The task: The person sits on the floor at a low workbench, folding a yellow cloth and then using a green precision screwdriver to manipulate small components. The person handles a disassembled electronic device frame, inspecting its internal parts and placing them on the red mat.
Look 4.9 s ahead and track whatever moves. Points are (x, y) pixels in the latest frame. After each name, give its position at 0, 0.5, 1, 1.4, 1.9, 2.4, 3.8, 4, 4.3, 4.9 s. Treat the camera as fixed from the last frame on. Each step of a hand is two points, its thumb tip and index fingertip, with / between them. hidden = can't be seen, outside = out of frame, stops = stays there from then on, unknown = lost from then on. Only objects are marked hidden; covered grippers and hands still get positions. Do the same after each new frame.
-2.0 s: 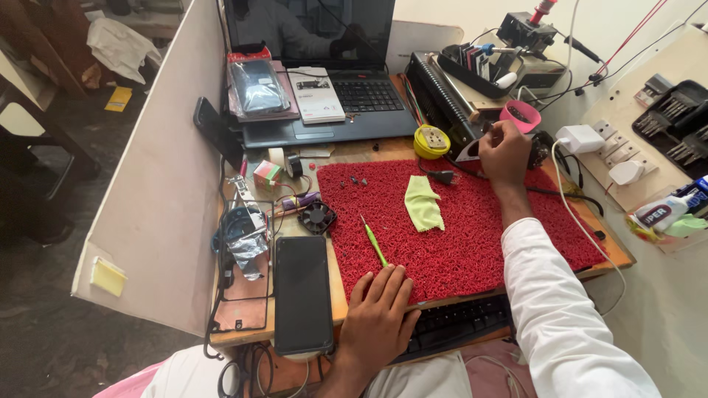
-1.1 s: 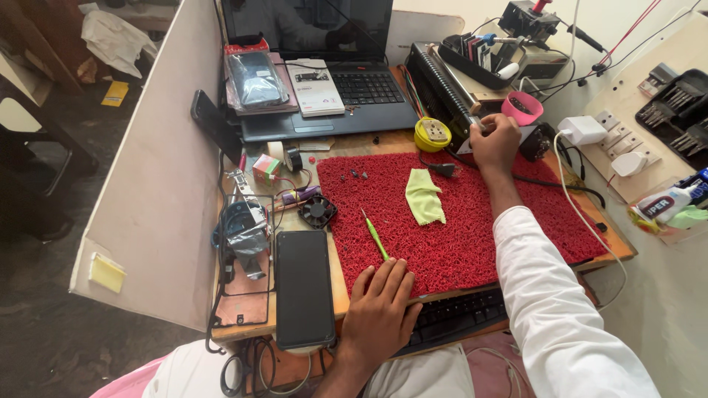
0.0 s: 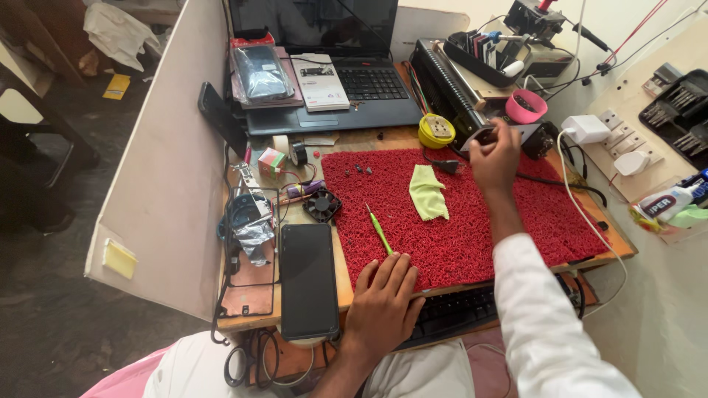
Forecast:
yellow cloth: (427, 192) (445, 196) (450, 235) (453, 327) (436, 335) (426, 331) outside (427, 394) (426, 388) (425, 388)
left hand: (422, 299)/(412, 267) (422, 300)/(413, 269) (422, 303)/(407, 264) (445, 315)/(433, 301) (393, 285)/(399, 293) (384, 273)/(393, 279) (444, 376)/(428, 354) (426, 354)/(417, 347) (427, 349)/(414, 337) (430, 346)/(415, 334)
right hand: (473, 143)/(488, 124) (460, 187)/(461, 186) (472, 211)/(460, 217) (454, 263)/(443, 285) (461, 268)/(418, 283) (444, 309)/(429, 283) outside outside outside outside

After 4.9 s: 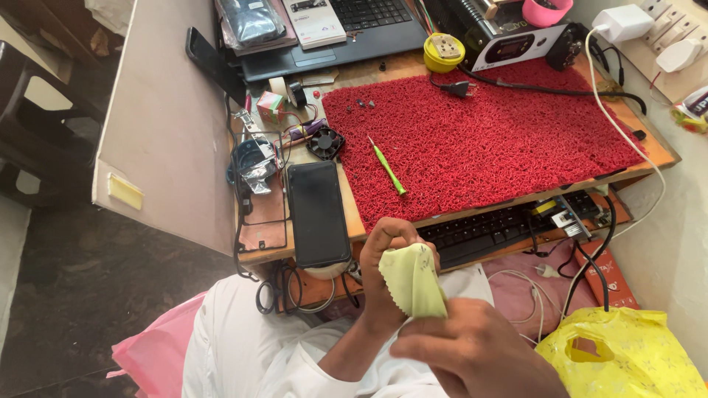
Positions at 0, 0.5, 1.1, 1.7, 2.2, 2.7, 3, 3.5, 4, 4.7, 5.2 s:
yellow cloth: (413, 279) (415, 286) (426, 284) (427, 264) (406, 255) (417, 255) (450, 137) (429, 136) (443, 170) (452, 184) (440, 172)
left hand: (428, 253)/(414, 244) (447, 278)/(426, 266) (447, 268)/(437, 261) (418, 252)/(420, 250) (404, 242)/(406, 255) (416, 252)/(406, 255) (428, 110)/(417, 109) (418, 139)/(418, 135) (420, 197)/(425, 194) (425, 205)/(435, 196) (418, 175)/(411, 164)
right hand: (429, 364)/(403, 356) (447, 289)/(452, 270) (460, 287)/(460, 272) (464, 249)/(456, 226) (409, 285)/(418, 236) (432, 251)/(429, 229) (469, 121)/(465, 126) (428, 164)/(440, 135) (483, 180)/(484, 174) (501, 200)/(496, 195) (462, 162)/(458, 157)

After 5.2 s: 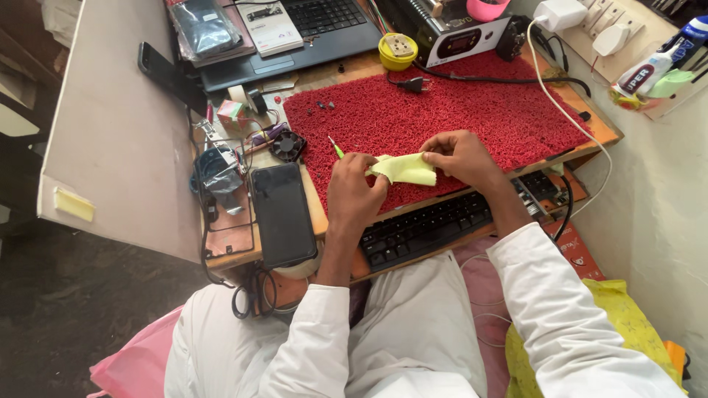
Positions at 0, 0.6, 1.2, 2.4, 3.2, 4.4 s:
yellow cloth: (404, 169) (403, 173) (403, 173) (405, 170) (421, 154) (422, 161)
left hand: (381, 175)/(374, 165) (383, 181)/(372, 152) (369, 168)/(361, 156) (377, 183)/(374, 173) (387, 140)/(388, 137) (418, 211)/(408, 158)
right hand: (424, 157)/(421, 154) (430, 165)/(427, 160) (428, 165)/(426, 158) (433, 194)/(435, 186) (457, 139)/(454, 138) (426, 189)/(433, 152)

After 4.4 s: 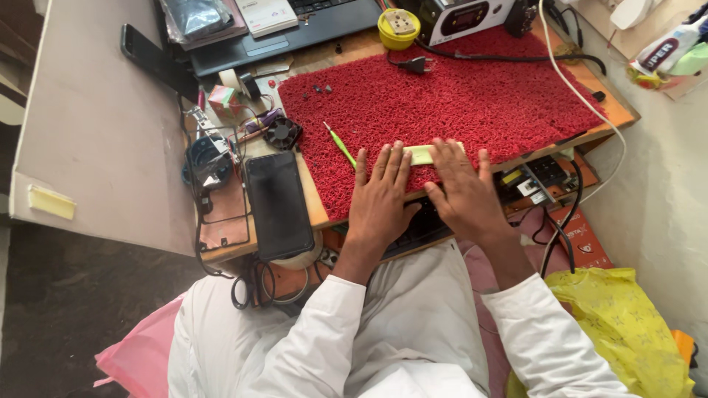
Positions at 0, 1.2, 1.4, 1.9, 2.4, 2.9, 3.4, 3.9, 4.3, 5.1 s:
yellow cloth: (421, 155) (424, 159) (422, 158) (427, 167) (428, 166) (430, 152) (434, 169) (437, 168) (436, 164) (442, 175)
left hand: (416, 207)/(406, 151) (386, 200)/(391, 157) (382, 202)/(388, 158) (411, 205)/(395, 166) (391, 169)/(389, 162) (391, 149)/(397, 152) (410, 181)/(395, 181) (412, 177)/(406, 175) (406, 166)/(400, 155) (426, 201)/(419, 165)
right hand: (425, 184)/(433, 144) (440, 189)/(455, 150) (440, 187)/(454, 149) (459, 182)/(455, 165) (453, 168)/(454, 150) (455, 147)/(458, 144) (470, 169)/(471, 165) (471, 167)/(473, 162) (466, 158)/(476, 158) (489, 157)/(492, 155)

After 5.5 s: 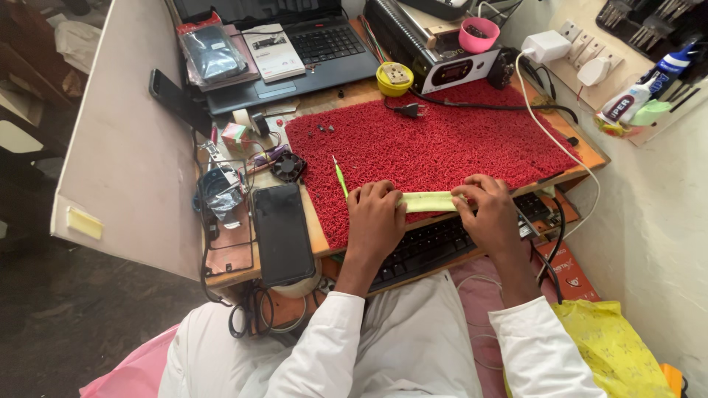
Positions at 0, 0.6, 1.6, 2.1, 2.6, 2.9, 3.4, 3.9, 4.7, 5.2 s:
yellow cloth: (429, 201) (430, 201) (415, 197) (426, 199) (427, 199) (426, 198) (424, 194) (412, 192) (417, 191) (418, 190)
left hand: (404, 204)/(400, 199) (400, 203)/(399, 199) (396, 189)/(388, 172) (412, 217)/(404, 197) (414, 220)/(404, 197) (412, 220)/(402, 197) stops
right hand: (456, 200)/(456, 193) (442, 205)/(441, 192) (416, 194)/(418, 189) (460, 191)/(460, 184) (462, 204)/(463, 198) (464, 200)/(466, 196) (454, 189)/(459, 184) (412, 217)/(422, 181) (439, 185)/(448, 182) (440, 181)/(445, 167)

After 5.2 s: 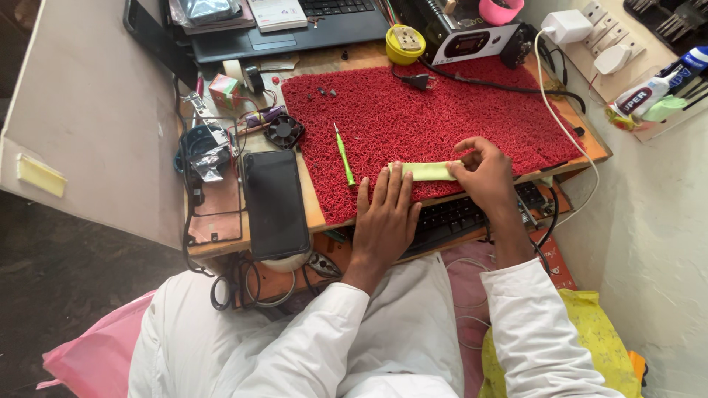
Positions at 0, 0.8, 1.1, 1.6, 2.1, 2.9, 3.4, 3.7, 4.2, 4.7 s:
yellow cloth: (426, 171) (416, 170) (413, 171) (416, 170) (404, 169) (391, 169) (395, 168) (430, 141) outside outside
green precision screwdriver: (344, 155) (344, 155) (344, 155) (344, 155) (344, 155) (344, 155) (344, 155) (344, 155) (344, 155) (325, 148)
left hand: (418, 204)/(407, 172) (419, 203)/(406, 173) (419, 208)/(412, 173) (423, 209)/(413, 175) (410, 199)/(387, 158) (388, 199)/(387, 166) (402, 210)/(391, 174) (396, 191)/(390, 181) (395, 194)/(391, 186) (401, 210)/(400, 192)
right hand: (450, 164)/(457, 150) (444, 161)/(448, 157) (422, 172)/(435, 166) (430, 172)/(439, 168) (415, 167)/(427, 140) (405, 186)/(407, 149) (397, 172)/(408, 169) (438, 137)/(440, 127) outside (329, 168)/(312, 134)

